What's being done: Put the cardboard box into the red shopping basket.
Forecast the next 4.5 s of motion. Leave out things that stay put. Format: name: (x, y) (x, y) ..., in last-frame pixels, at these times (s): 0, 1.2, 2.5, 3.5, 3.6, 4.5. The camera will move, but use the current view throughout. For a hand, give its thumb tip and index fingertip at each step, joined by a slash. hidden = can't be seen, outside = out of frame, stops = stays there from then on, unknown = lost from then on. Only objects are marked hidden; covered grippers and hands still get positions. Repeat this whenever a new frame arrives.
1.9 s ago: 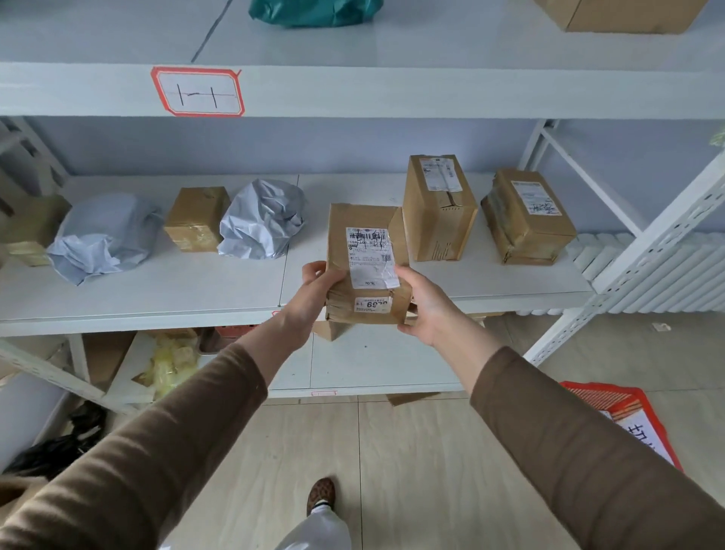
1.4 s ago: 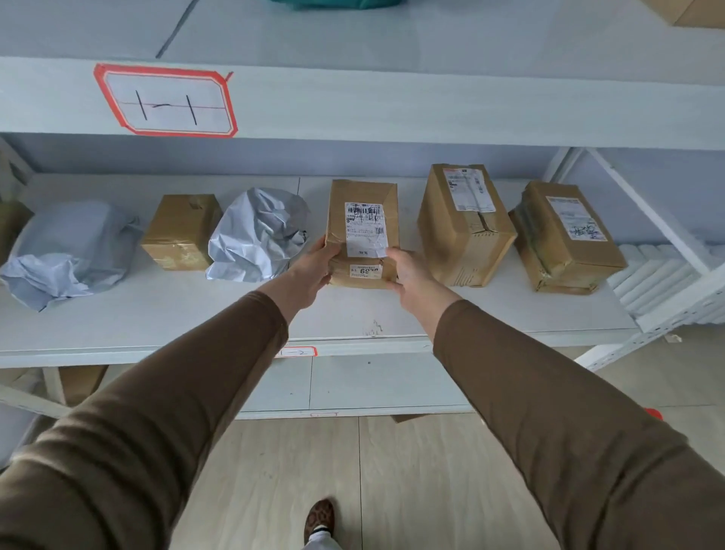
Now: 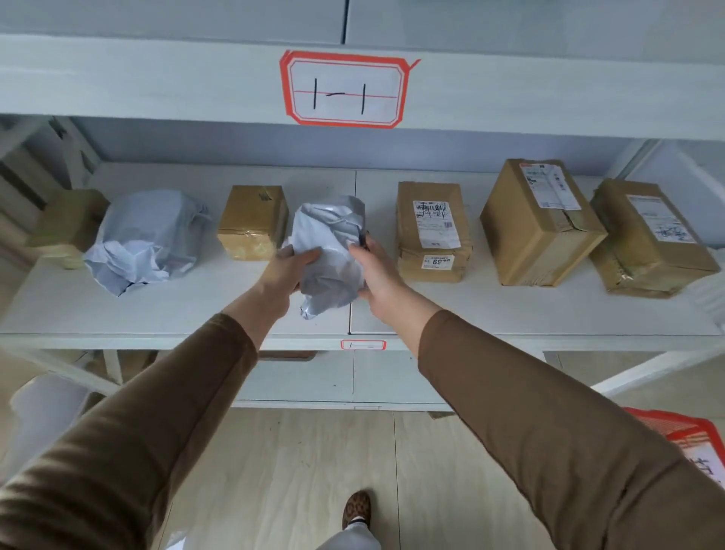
crumpled gray plastic mailer: (327, 254) (443, 417) (357, 316) (330, 220) stops
small brown box with handwritten label: (253, 222) (253, 222) (253, 222) (253, 222) (253, 222) (235, 221)
left hand: (321, 252)/(321, 248) (318, 454)/(365, 396) (328, 353)/(307, 326) (320, 228)/(308, 236) (306, 234)/(293, 243) (209, 243)/(208, 230)
right hand: (346, 243)/(346, 232) (524, 465)/(517, 429) (371, 339)/(392, 327) (348, 230)/(371, 235) (341, 228)/(369, 217) (231, 236)/(245, 233)

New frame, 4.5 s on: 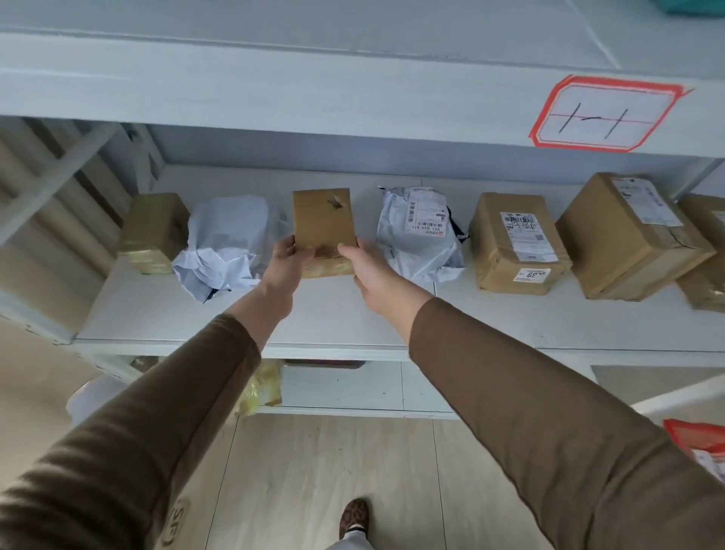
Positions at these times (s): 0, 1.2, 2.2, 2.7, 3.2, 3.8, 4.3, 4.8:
small brown box with handwritten label: (325, 230) (428, 511) (419, 452) (480, 395) (507, 439) (696, 466) outside outside
left hand: (310, 253)/(303, 239) outside/(356, 530) outside/(413, 464) (389, 512)/(361, 413) (487, 498)/(464, 415) (671, 480)/(632, 434) outside outside
right hand: (336, 246)/(342, 243) outside/(489, 544) (553, 541)/(540, 418) (564, 431)/(549, 410) (599, 464)/(578, 390) outside outside outside

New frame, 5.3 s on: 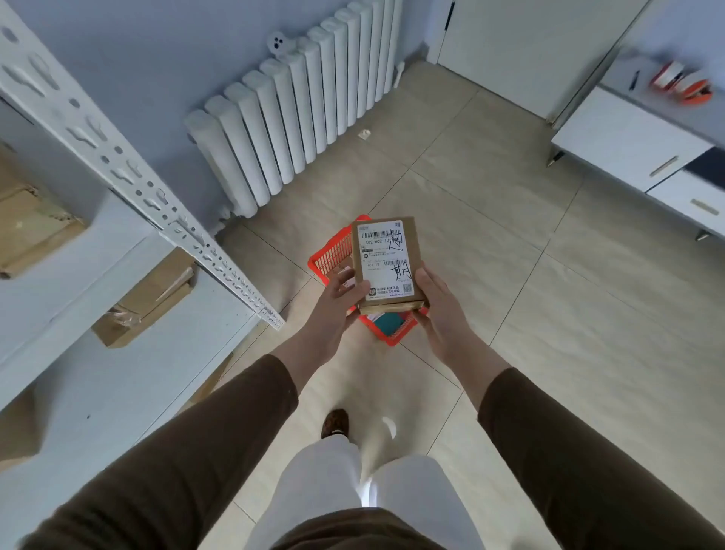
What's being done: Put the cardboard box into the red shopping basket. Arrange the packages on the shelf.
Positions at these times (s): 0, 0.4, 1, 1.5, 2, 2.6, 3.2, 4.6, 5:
small brown box with handwritten label: (387, 264) (429, 243) (410, 278) (399, 287) (397, 292) (402, 288) (402, 288) hidden hidden
left hand: (369, 286)/(360, 271) (417, 264)/(409, 257) (406, 293)/(401, 291) (398, 301)/(390, 300) (394, 303)/(392, 309) (394, 299)/(394, 300) (324, 268)/(319, 264) unknown
right hand: (414, 275)/(408, 267) (452, 248)/(439, 250) (425, 277)/(418, 280) (413, 287)/(407, 289) (411, 290)/(405, 292) (409, 282)/(402, 282) (344, 236)/(337, 229) unknown

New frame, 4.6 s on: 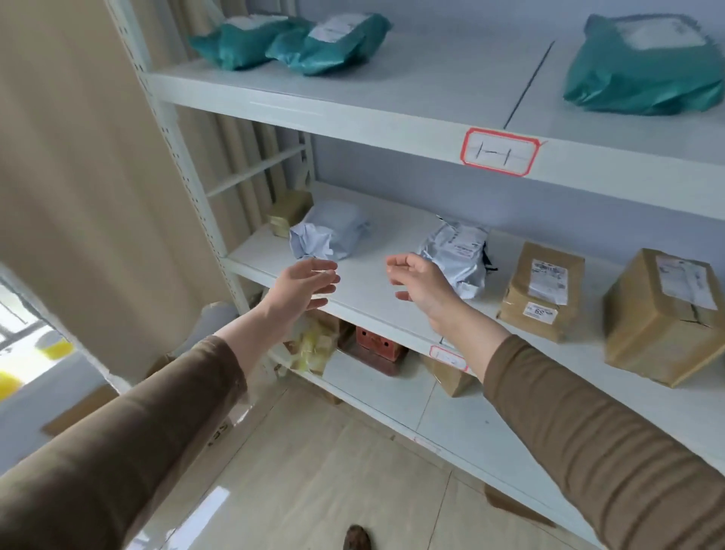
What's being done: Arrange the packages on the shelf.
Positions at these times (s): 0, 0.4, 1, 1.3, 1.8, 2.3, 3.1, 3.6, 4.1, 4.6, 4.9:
larger gray plastic mailer: (328, 230) (328, 230) (324, 225) (323, 233) (302, 263) (295, 275) (297, 314) (313, 273) (348, 242) (376, 239) (363, 229)
left hand: (332, 274)/(336, 270) (297, 226)/(294, 223) (314, 225)/(311, 224) (316, 231)/(312, 230) (272, 243)/(295, 261) (266, 294)/(279, 253) (259, 281)/(286, 231) (290, 257)/(291, 258) (325, 235)/(329, 238) (347, 238)/(356, 232) (329, 214)/(327, 199)
right hand: (391, 269)/(385, 263) (340, 220)/(352, 220) (333, 221)/(352, 234) (330, 228)/(336, 240) (309, 271)/(330, 271) (313, 299)/(328, 301) (295, 297)/(321, 281) (310, 262)/(360, 275) (342, 248)/(365, 254) (370, 245)/(380, 251) (348, 219)/(365, 206)

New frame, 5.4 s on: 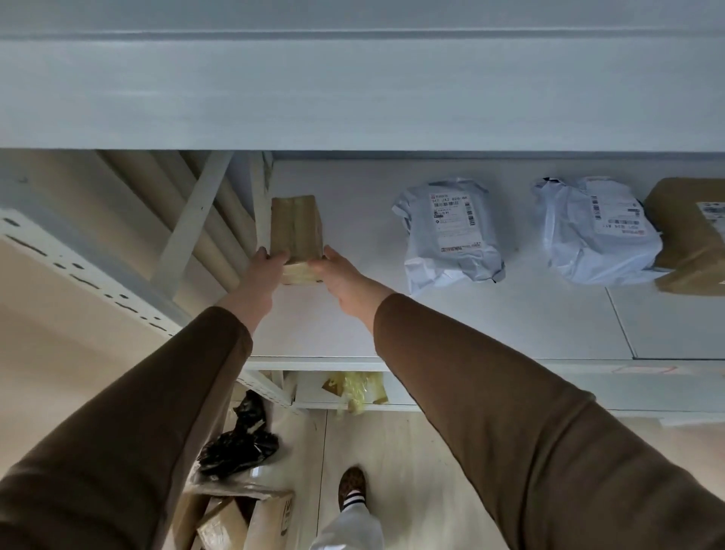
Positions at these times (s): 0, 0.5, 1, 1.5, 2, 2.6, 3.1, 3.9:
small yellowish taped box: (296, 237) (343, 280) outside outside outside (504, 517) (410, 396) (328, 248)
left hand: (287, 255)/(277, 250) (334, 323)/(324, 304) outside outside outside outside (410, 482)/(389, 427) (312, 270)/(317, 257)
right hand: (310, 265)/(319, 251) (362, 313)/(372, 306) outside outside outside outside/(552, 544) (441, 455)/(446, 428) (345, 276)/(338, 257)

